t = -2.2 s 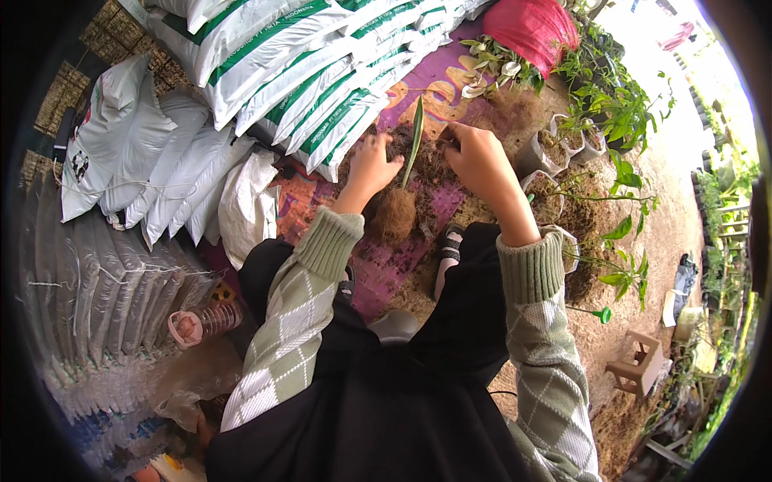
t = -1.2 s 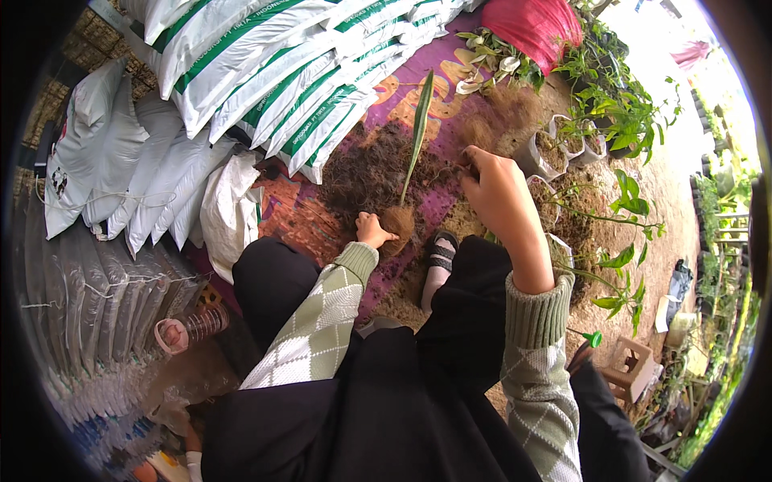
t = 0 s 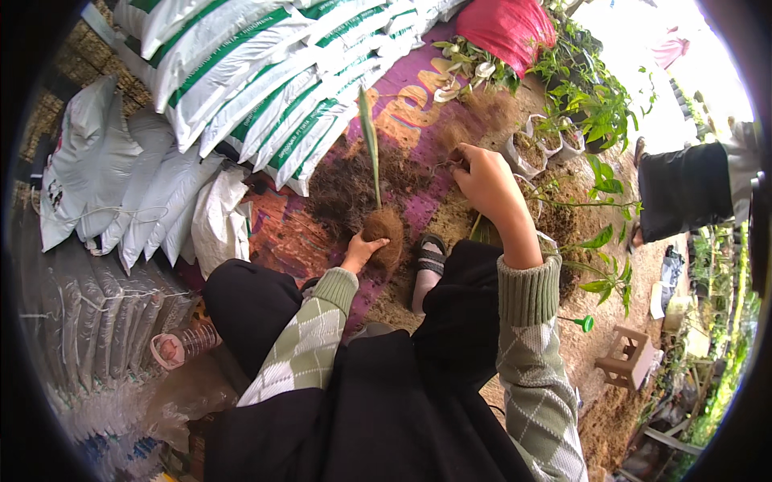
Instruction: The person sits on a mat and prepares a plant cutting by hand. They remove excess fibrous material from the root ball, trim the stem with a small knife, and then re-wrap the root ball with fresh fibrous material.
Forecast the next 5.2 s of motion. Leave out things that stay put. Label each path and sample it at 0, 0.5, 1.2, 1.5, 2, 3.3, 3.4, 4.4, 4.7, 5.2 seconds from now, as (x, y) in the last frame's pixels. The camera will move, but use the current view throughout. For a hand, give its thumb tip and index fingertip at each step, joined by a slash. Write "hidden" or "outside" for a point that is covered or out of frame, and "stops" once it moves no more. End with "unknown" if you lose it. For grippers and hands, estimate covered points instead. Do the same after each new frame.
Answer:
snake plant cutting with fiber-wrapped root ball: (382, 231) (353, 188) (336, 175) (351, 167) (369, 191) (385, 205) (382, 206) (313, 138) (322, 147) (361, 211)
thin pale string: (444, 165) (356, 118) (367, 99) (381, 90) (351, 108) (348, 114) (346, 116) (396, 165) (417, 156) (436, 200)
left hand: (388, 238)/(380, 230) (328, 198)/(337, 156) (310, 176)/(337, 151) (370, 187)/(324, 133) (387, 215)/(327, 143) (398, 228)/(350, 149) (398, 226)/(347, 148) (342, 149)/(315, 122) (339, 155)/(336, 126) (345, 227)/(371, 169)
right hand: (454, 170)/(459, 154) (368, 107)/(356, 104) (396, 76)/(389, 75) (404, 90)/(398, 82) (370, 110)/(365, 106) (380, 120)/(370, 113) (373, 129)/(364, 123) (409, 169)/(396, 159) (449, 175)/(438, 166) (456, 208)/(444, 202)

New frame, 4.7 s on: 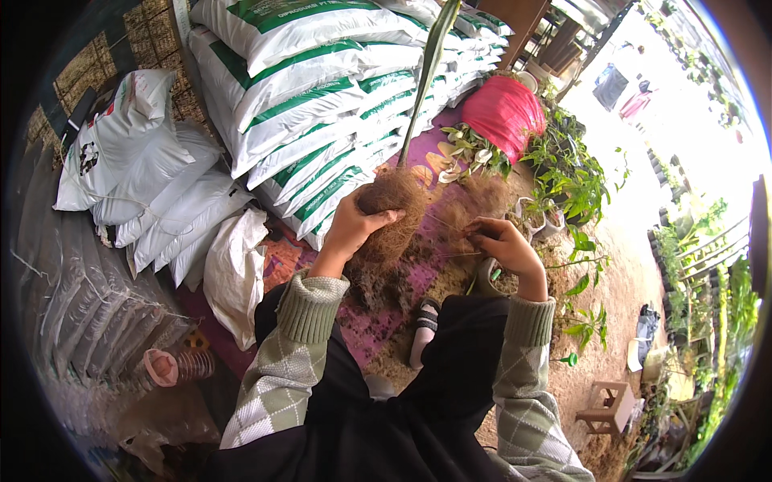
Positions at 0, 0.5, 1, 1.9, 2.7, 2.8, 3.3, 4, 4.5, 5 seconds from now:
snake plant cutting with fiber-wrapped root ball: (393, 205) (421, 254) (429, 302) (420, 262) (416, 264) (415, 264) (415, 267) (412, 266) stops
thin pale string: (446, 224) (453, 261) (434, 255) (417, 209) (406, 217) (406, 219) (401, 223) hidden hidden hidden
left hand: (397, 214)/(392, 191) (407, 266)/(422, 228) (403, 319)/(436, 287) (411, 284)/(410, 240) (403, 291)/(405, 245) (402, 291)/(403, 245) (401, 294)/(404, 248) (399, 292)/(400, 248) (396, 295)/(400, 250) (395, 298)/(402, 252)
right hand: (470, 240)/(461, 233) (469, 267)/(458, 263) (443, 252)/(432, 243) (428, 216)/(427, 207) (410, 206)/(405, 206) (409, 208)/(406, 208) (404, 227)/(402, 215) (406, 236)/(419, 237) (399, 223)/(404, 218) (406, 239)/(414, 237)

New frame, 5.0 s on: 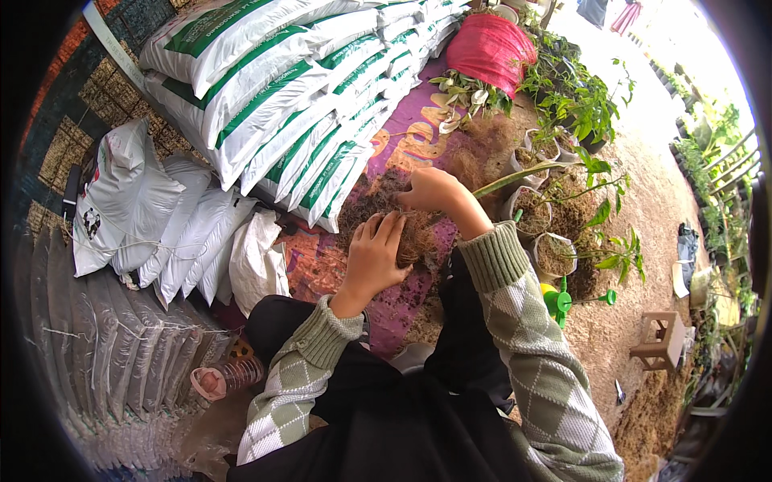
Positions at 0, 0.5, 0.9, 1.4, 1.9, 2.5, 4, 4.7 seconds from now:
snake plant cutting with fiber-wrapped root ball: (416, 234) (410, 230) (399, 215) (341, 180) (314, 165) (326, 169) (320, 181) (328, 183)
thin pale string: hidden hidden hidden hidden hidden hidden (358, 164) (350, 203)
left hand: (407, 263)/(401, 215) (407, 258)/(396, 211) (400, 241)/(376, 200) (356, 196)/(317, 173) (333, 175)/(297, 160) (344, 181)/(302, 159) (342, 191)/(287, 168) (346, 196)/(300, 166)
right hand: (404, 201)/(414, 196) (386, 191)/(394, 189) (375, 191)/(368, 193) (538, 156)/(531, 152) (595, 137)/(589, 133) (545, 136)/(550, 126) (370, 166)/(366, 159) (366, 216)/(350, 190)

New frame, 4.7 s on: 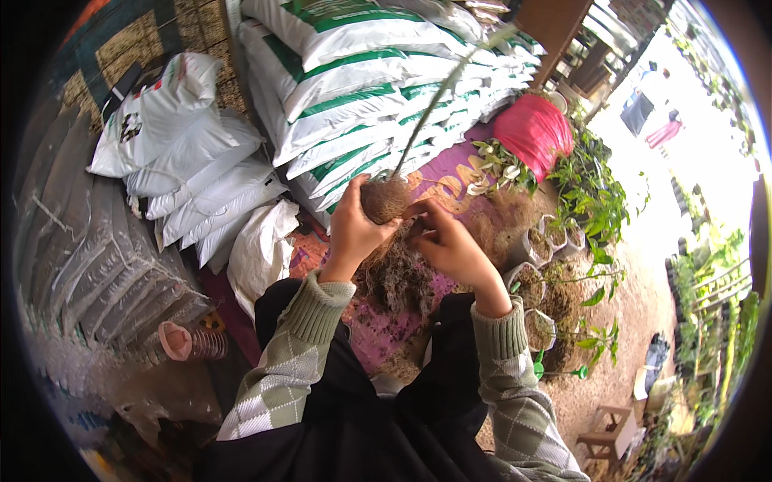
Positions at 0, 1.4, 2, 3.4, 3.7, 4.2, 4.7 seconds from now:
snake plant cutting with fiber-wrapped root ball: (386, 200) (380, 207) (380, 184) (365, 202) (366, 215) (392, 257) (403, 259)
thin pale string: (408, 224) (397, 284) hidden (428, 216) (412, 218) (425, 239) (421, 276)
left hand: (396, 217)/(367, 175) (392, 224)/(358, 173) (382, 222)/(354, 177) (352, 198)/(347, 183) (344, 216)/(351, 198) (370, 266)/(382, 225) (390, 276)/(399, 236)
right hand: (418, 240)/(411, 214) (351, 273)/(348, 238) (364, 227)/(357, 189) (466, 228)/(453, 220) (454, 223)/(448, 219) (431, 216)/(430, 206) (433, 216)/(428, 205)

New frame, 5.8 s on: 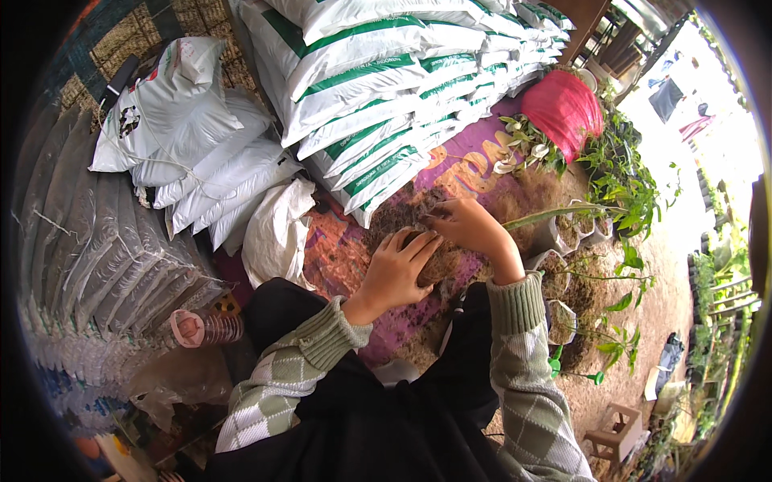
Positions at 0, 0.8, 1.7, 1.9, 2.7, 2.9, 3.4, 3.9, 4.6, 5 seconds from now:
snake plant cutting with fiber-wrapped root ball: (434, 257) hidden (437, 249) (436, 244) (394, 191) (379, 179) (371, 166) (439, 177) (449, 177) (443, 174)
thin pale string: (425, 222) (418, 214) hidden hidden hidden hidden hidden (470, 202) (473, 181) (481, 180)
right hand: (433, 221)/(433, 212) (421, 209)/(411, 203) (436, 214)/(430, 207) (435, 213)/(428, 206) (482, 245)/(473, 240) (504, 262)/(491, 257) (531, 256)/(527, 242) (480, 206)/(486, 191) (479, 193)/(473, 186) (489, 209)/(481, 198)

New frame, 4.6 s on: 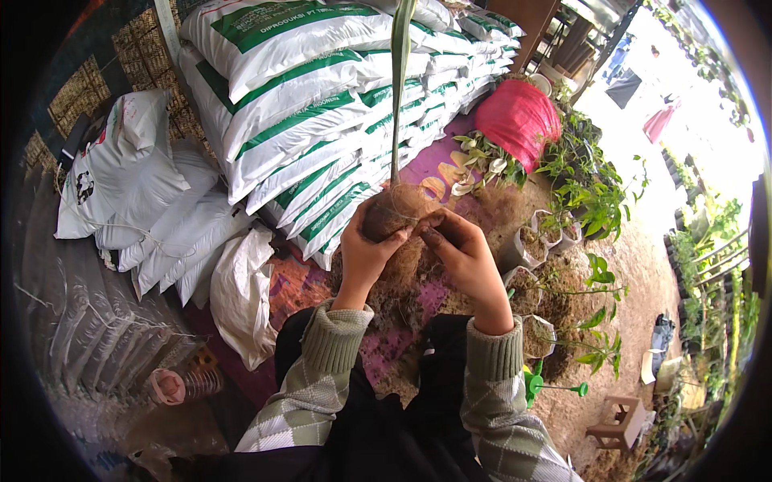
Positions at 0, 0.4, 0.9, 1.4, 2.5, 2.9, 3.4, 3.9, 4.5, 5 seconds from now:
snake plant cutting with fiber-wrapped root ball: (396, 216) (387, 214) (435, 244) (432, 280) (367, 220) (369, 222) (391, 231) (397, 259) (398, 303) (387, 266)
thin pale string: (416, 222) (424, 220) hidden hidden (410, 204) (438, 238) (440, 225) (437, 249) (420, 304) (388, 215)
left hand: (405, 231)/(387, 200) (398, 226)/(379, 192) (430, 267)/(427, 228) (433, 292)/(439, 253) (375, 222)/(358, 195) (361, 216)/(359, 198) (366, 230)/(371, 212) (366, 270)/(373, 225) (392, 326)/(397, 250) (388, 301)/(366, 240)
right hand: (423, 234)/(417, 227) (436, 249)/(426, 240) (449, 215)/(445, 179) (402, 222)/(398, 195) (425, 286)/(404, 268) (484, 246)/(471, 242) (487, 240)/(476, 233) (473, 244)/(466, 234) (453, 223)/(448, 196) (395, 228)/(390, 214)

